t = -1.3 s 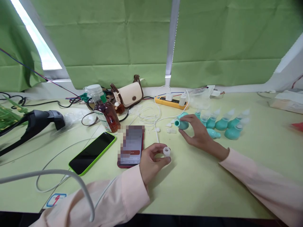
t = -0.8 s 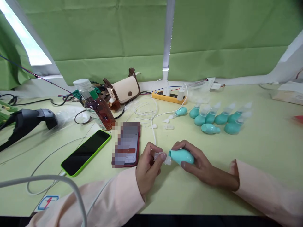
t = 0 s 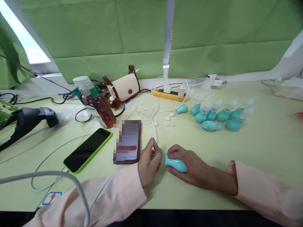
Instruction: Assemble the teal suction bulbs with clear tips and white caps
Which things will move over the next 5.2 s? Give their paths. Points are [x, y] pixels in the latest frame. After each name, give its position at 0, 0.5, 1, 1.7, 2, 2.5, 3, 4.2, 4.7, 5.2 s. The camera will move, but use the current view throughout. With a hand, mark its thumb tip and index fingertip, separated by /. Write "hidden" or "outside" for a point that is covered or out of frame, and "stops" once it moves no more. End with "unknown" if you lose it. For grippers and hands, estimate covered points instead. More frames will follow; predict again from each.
teal suction bulb: [177, 165] [177, 161] [174, 156] [163, 152] [159, 157] [160, 162] [161, 164] [187, 115] stops
clear plastic connector tube: [162, 160] [164, 161] [158, 147] [165, 144] [166, 150] [170, 157] [171, 158] [189, 109] stops
white cone cap: [167, 118] [167, 118] [167, 118] [165, 118] [165, 119] [178, 151] [179, 155] [192, 105] stops
white cone cap: [155, 124] [155, 124] [155, 124] [155, 124] [155, 124] [155, 124] [155, 124] [155, 124] [154, 123] [162, 123]
left hand: [160, 149]/[157, 155] [163, 155]/[160, 160] [168, 149]/[165, 145] [168, 153]/[170, 145] [169, 153]/[169, 154] [175, 161]/[174, 159] [176, 163]/[176, 164] [166, 155]/[174, 152] [169, 161]/[177, 164] [169, 164]/[177, 166]
right hand: [171, 169]/[168, 161] [168, 170]/[167, 158] [172, 165]/[169, 148] [167, 118]/[164, 119] [165, 121]/[165, 121] [185, 153]/[183, 149] [185, 161]/[178, 153] [194, 101]/[193, 102] [157, 126]/[154, 121] [169, 128]/[164, 124]

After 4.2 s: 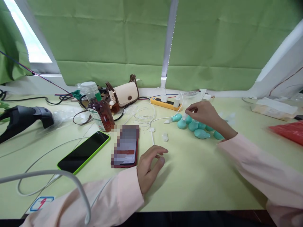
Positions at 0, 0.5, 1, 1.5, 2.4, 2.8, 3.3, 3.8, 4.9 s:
clear plastic connector tube: [165, 137] [165, 137] [165, 137] [165, 137] [157, 151] [160, 154] [158, 149] [163, 154] [163, 156]
white cone cap: [152, 129] [152, 129] [159, 129] stops
left hand: [164, 158]/[170, 155] [166, 164]/[173, 167] [166, 167]/[173, 170] [164, 160]/[165, 155] [162, 149]/[158, 146] [164, 154]/[159, 148] [161, 151]/[159, 144] [167, 155]/[162, 149] [167, 158]/[164, 151]
right hand: [188, 111]/[187, 112] [154, 132]/[152, 127] [166, 134]/[161, 130] [163, 138]/[162, 137] [158, 151]/[154, 145] [143, 131]/[143, 131] [147, 130]/[147, 131] [169, 151]/[164, 151] [169, 162]/[162, 153]

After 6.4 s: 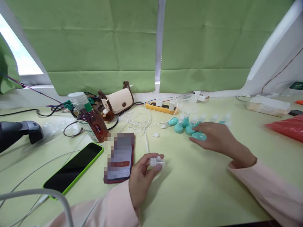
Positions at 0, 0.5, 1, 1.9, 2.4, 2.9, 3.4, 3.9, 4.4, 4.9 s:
teal suction bulb: [199, 136] [186, 146] [178, 154] [182, 166] [179, 165] [178, 166] [180, 168] [163, 163] [147, 172] [152, 173]
clear plastic connector tube: [157, 162] [156, 162] [161, 163] [162, 167] [162, 168] [166, 171] [162, 165] [150, 155] [151, 157] [163, 167]
white cone cap: [156, 135] [156, 135] [156, 135] [156, 135] [156, 135] [156, 135] [156, 135] [156, 135] [158, 138] [172, 162]
left hand: [161, 164]/[160, 157] [160, 163]/[159, 156] [164, 167]/[160, 164] [166, 169]/[166, 167] [164, 172]/[166, 167] [162, 176]/[170, 172] [165, 172]/[161, 163] [155, 158]/[157, 159] [156, 159]/[156, 160] [166, 170]/[168, 175]
right hand: [192, 138]/[191, 133] [188, 145]/[182, 136] [179, 152]/[175, 149] [180, 175]/[175, 163] [176, 173]/[174, 165] [177, 175]/[170, 165] [176, 176]/[173, 165] [170, 157]/[163, 146] [160, 140]/[157, 139] [173, 167]/[167, 159]

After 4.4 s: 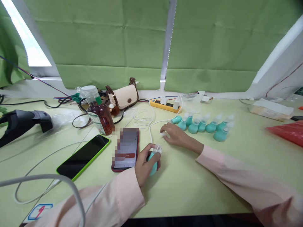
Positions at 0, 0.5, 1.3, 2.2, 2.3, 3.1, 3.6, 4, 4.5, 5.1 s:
teal suction bulb: [152, 163] [157, 165] [158, 172] [161, 162] [161, 165] [167, 164] [160, 157] [161, 160] stops
clear plastic connector tube: [157, 150] [167, 160] [167, 165] [170, 156] [170, 159] [174, 159] [164, 147] [166, 149] [166, 149] [167, 152]
white cone cap: [163, 134] [176, 156] [174, 161] [175, 152] [176, 155] [179, 146] [175, 141] [173, 140] stops
left hand: [161, 152]/[161, 153] [170, 163]/[171, 167] [170, 168]/[173, 169] [171, 163]/[172, 157] [170, 164]/[172, 161] [178, 165]/[175, 164] [169, 150]/[167, 150] [171, 154]/[168, 148] [172, 155]/[168, 148] [174, 157]/[170, 152]
right hand: [164, 136]/[161, 135] [177, 160]/[172, 153] [175, 165]/[169, 158] [177, 151]/[173, 150] [177, 150]/[176, 155] [174, 138]/[182, 151] [172, 142]/[177, 142] [172, 143]/[172, 140] [175, 144]/[174, 142] [173, 157]/[172, 156]

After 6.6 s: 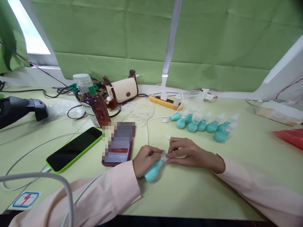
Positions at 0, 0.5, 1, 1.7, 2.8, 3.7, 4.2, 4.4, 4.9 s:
teal suction bulb: [153, 172] [152, 170] [152, 170] [152, 171] [176, 161] [175, 162] [174, 168] [174, 168] [176, 170]
clear plastic connector tube: [163, 157] [163, 157] [163, 156] [163, 157] [167, 149] [169, 153] stops
left hand: [160, 157]/[170, 156] [159, 157]/[166, 162] [159, 155]/[163, 161] [161, 157]/[152, 160] [164, 154]/[165, 145] [167, 156]/[169, 157] [164, 155]/[167, 155] stops
right hand: [170, 162]/[166, 162] [170, 160]/[169, 161] [171, 158]/[169, 161] [171, 162]/[172, 164] [167, 167]/[168, 151] [169, 162]/[169, 161] [168, 158]/[169, 163] stops

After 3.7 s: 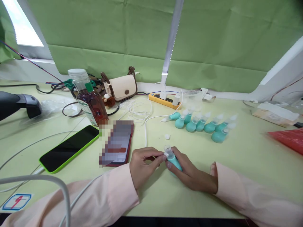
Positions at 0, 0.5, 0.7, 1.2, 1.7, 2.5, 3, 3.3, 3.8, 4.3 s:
teal suction bulb: [174, 162] [173, 168] [173, 168] [175, 171] [172, 171] stops
right hand: [168, 162]/[168, 162] [167, 158]/[168, 163] [167, 159]/[167, 163] [168, 159]/[167, 165] [171, 157]/[170, 167] [170, 159]/[170, 167] [170, 159]/[171, 167] [171, 158]/[172, 168] stops

